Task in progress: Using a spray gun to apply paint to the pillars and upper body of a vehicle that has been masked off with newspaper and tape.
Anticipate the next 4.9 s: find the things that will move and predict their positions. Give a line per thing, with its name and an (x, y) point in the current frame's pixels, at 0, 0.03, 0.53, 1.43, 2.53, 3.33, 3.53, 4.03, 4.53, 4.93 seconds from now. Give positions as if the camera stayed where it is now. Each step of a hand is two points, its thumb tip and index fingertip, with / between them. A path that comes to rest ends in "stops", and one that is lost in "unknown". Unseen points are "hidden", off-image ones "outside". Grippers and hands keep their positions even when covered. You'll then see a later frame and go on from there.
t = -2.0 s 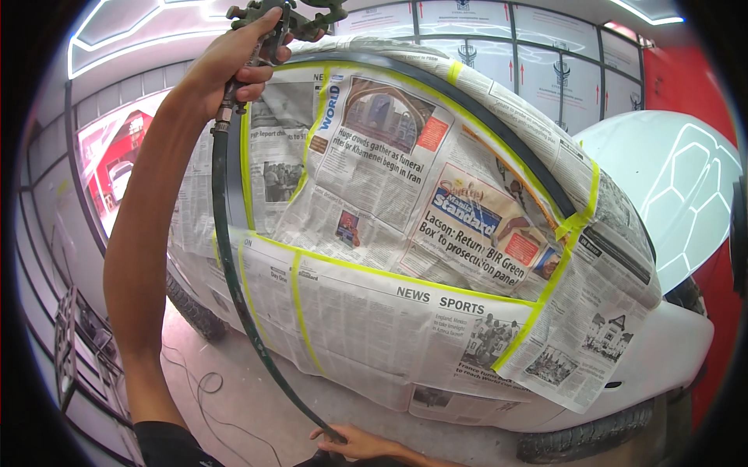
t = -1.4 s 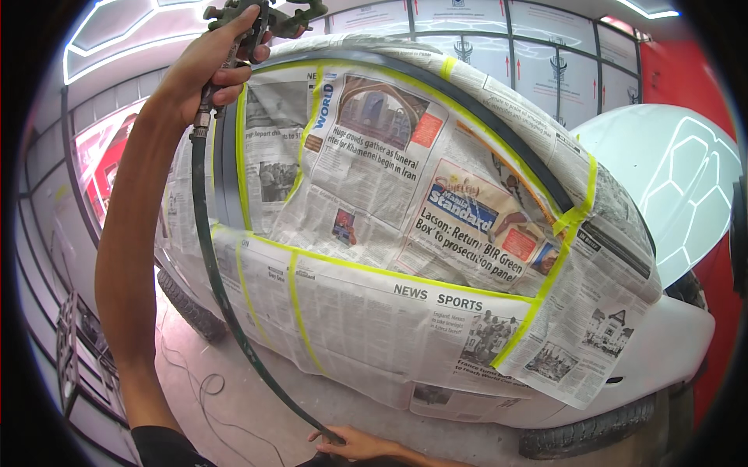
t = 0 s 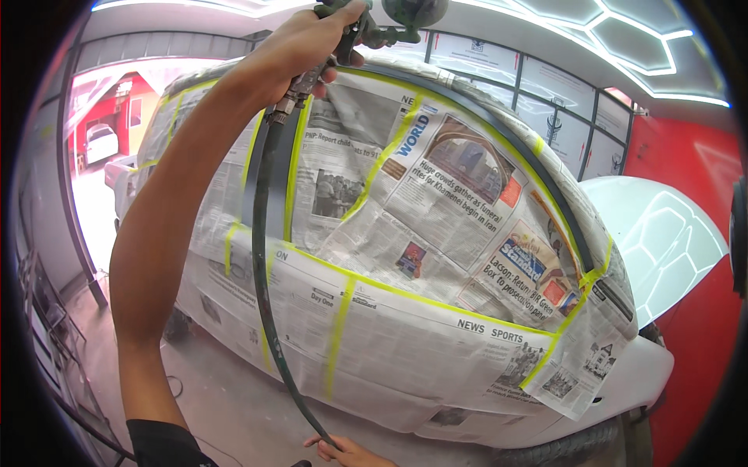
green spray gun with paint cup: (365, 28) (357, 28) (265, 33) (279, 36) (279, 22) (318, 18) (340, 19) (352, 18) (335, 13) (336, 18)
dark green air hose: (262, 298) (258, 296) (220, 274) (240, 266) (229, 272) (229, 277) (234, 276) (248, 275) stops
left hand: (359, 0)/(357, 35) (350, 1)/(349, 36) (263, 18)/(258, 47) (276, 32)/(268, 53) (278, 15)/(272, 35) (316, 10)/(304, 32) (337, 11)/(325, 33) (348, 9)/(336, 30) (332, 5)/(319, 26) (335, 10)/(314, 31)
right hand: (317, 443)/(305, 445) (314, 442)/(302, 443) (279, 424)/(271, 424) (289, 427)/(284, 410) (291, 432)/(286, 417) (299, 440)/(291, 427) (302, 442)/(293, 432) (308, 443)/(298, 432) (307, 443)/(298, 430) (311, 438)/(302, 426)

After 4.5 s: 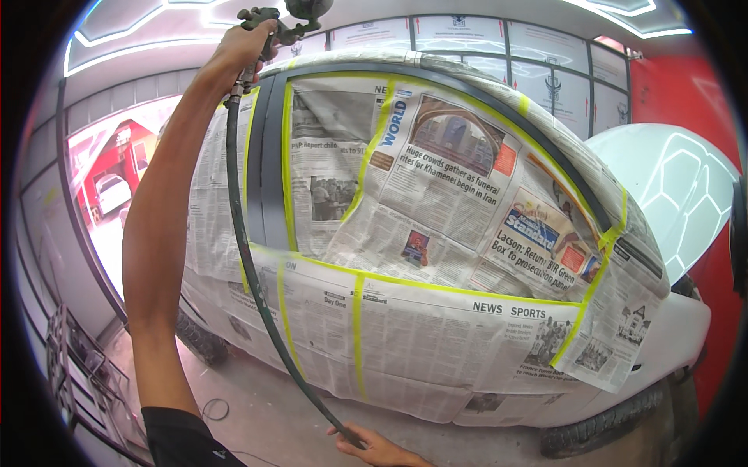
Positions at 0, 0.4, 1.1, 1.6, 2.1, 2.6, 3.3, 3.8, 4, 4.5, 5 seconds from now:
green spray gun with paint cup: (280, 27) (283, 31) (330, 22) (351, 20) (383, 22) (390, 25) (391, 21) (374, 30) (400, 30) (485, 65) (434, 49)
dark green air hose: (256, 292) (258, 292) (271, 290) (278, 291) (279, 297) (285, 296) (280, 296) (277, 309) (277, 313) (301, 335) (305, 340)
left hand: (274, 20)/(270, 43) (280, 24)/(267, 48) (326, 15)/(325, 38) (350, 12)/(338, 36) (382, 16)/(381, 42) (388, 17)/(385, 42) (387, 10)/(379, 38) (369, 20)/(357, 46) (398, 21)/(386, 50) (485, 57)/(464, 86) (432, 45)/(413, 73)
right hand: (337, 444)/(329, 433) (341, 440)/(333, 428) (346, 445)/(338, 436) (352, 446)/(343, 437) (355, 454)/(345, 445) (358, 454)/(349, 445) (361, 454)/(351, 446) (362, 455)/(351, 447) (364, 456)/(353, 449) (381, 455)/(372, 453) (396, 461)/(385, 458)

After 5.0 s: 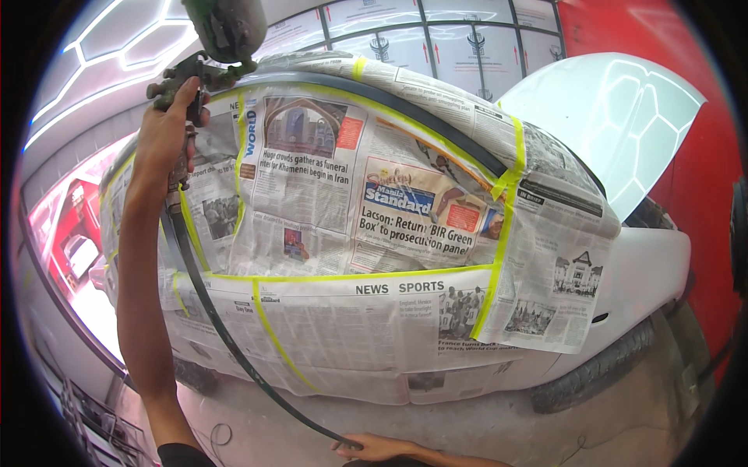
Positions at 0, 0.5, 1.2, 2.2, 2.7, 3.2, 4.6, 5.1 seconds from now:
green spray gun with paint cup: (210, 72) (229, 73) (215, 83) (359, 117) (384, 127) (376, 129) (277, 115) (204, 311)
dark green air hose: (231, 348) (230, 366) (231, 372) (267, 393) (274, 395) (275, 387) (255, 394) (275, 457)
left hand: (198, 76)/(205, 101) (218, 76)/(229, 104) (199, 88)/(210, 115) (340, 131)/(348, 164) (366, 142)/(373, 176) (357, 144)/(365, 173) (257, 129)/(285, 156) (198, 325)/(217, 329)
right hand: (339, 450)/(334, 448) (347, 459)/(342, 457) (352, 460)/(348, 459) (360, 455)/(359, 457) (363, 457)/(362, 456) (364, 454)/(363, 456) (359, 453)/(361, 454) outside/(351, 463)

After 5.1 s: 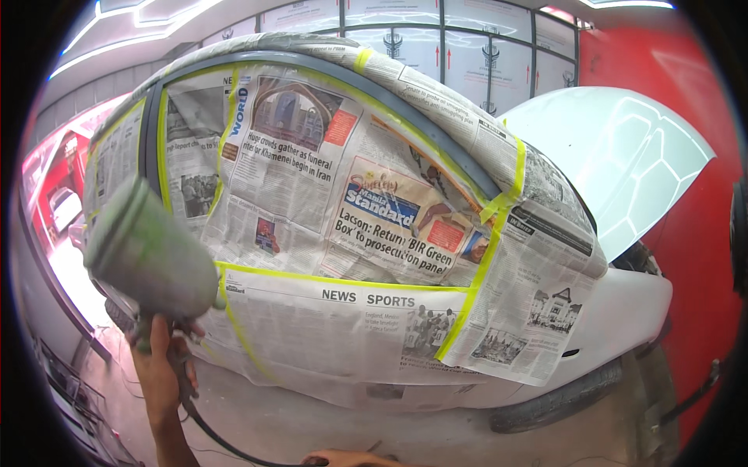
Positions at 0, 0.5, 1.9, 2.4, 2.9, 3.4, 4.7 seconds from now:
green spray gun with paint cup: (164, 298) (192, 402) (199, 444) (211, 437) (210, 449) (195, 459) outside
dark green air hose: (228, 447) hidden outside outside outside outside outside
left hand: (156, 313)/(176, 317) (186, 419)/(197, 426) (208, 465)/(218, 466) (202, 449)/(218, 455) (206, 455)/(224, 453) (192, 465)/(214, 455) outside
right hand: outside/(303, 462) (253, 458)/(251, 423) (170, 452)/(179, 420) (248, 450)/(244, 445) outside outside outside

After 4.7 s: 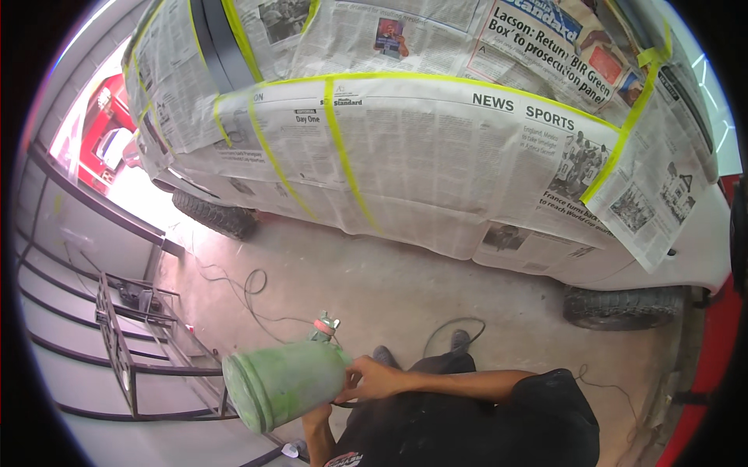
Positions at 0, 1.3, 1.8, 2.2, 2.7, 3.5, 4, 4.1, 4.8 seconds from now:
green spray gun with paint cup: (302, 376) outside hidden hidden hidden hidden hidden hidden hidden
dark green air hose: (348, 405) (342, 289) (367, 261) (374, 253) (373, 233) (361, 218) (344, 232) (338, 222) (322, 218)
left hand: (309, 368)/(320, 366) outside/(445, 42) unknown
right hand: (338, 399)/(339, 389) (387, 363)/(377, 351) (423, 338)/(412, 326) (427, 332)/(414, 319) (430, 330)/(417, 314) (432, 328)/(418, 306) (426, 338)/(409, 319) (428, 335)/(411, 315) (425, 343)/(407, 321)

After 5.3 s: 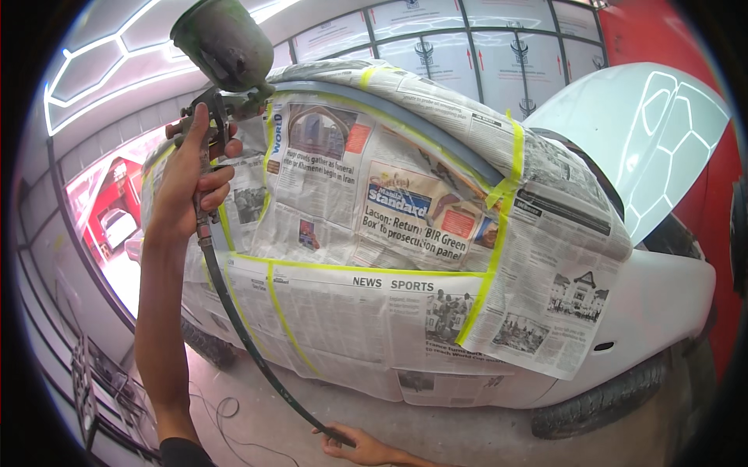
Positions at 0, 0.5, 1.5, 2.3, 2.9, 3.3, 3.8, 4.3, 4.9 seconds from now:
green spray gun with paint cup: (222, 91) (205, 77) (224, 76) (240, 85) (231, 97) (204, 106) (239, 131) (246, 132) (278, 139)
dark green air hose: (250, 347) (245, 341) (242, 343) (239, 356) (240, 360) (242, 361) (246, 386) (250, 381) (268, 382)
left hand: (200, 101)/(233, 127) (189, 84)/(211, 111) (206, 80)/(232, 110) (215, 94)/(245, 129) (204, 108)/(234, 141) (182, 119)/(213, 146) (207, 145)/(247, 177) (217, 146)/(253, 179) (253, 154)/(288, 187)
right hand: (326, 448)/(313, 430) (328, 452)/(315, 432) (323, 454)/(312, 437) (324, 462)/(313, 449) (325, 464)/(316, 451) (327, 465)/(317, 451) outside/(318, 461) outside/(320, 458) outside/(328, 456)

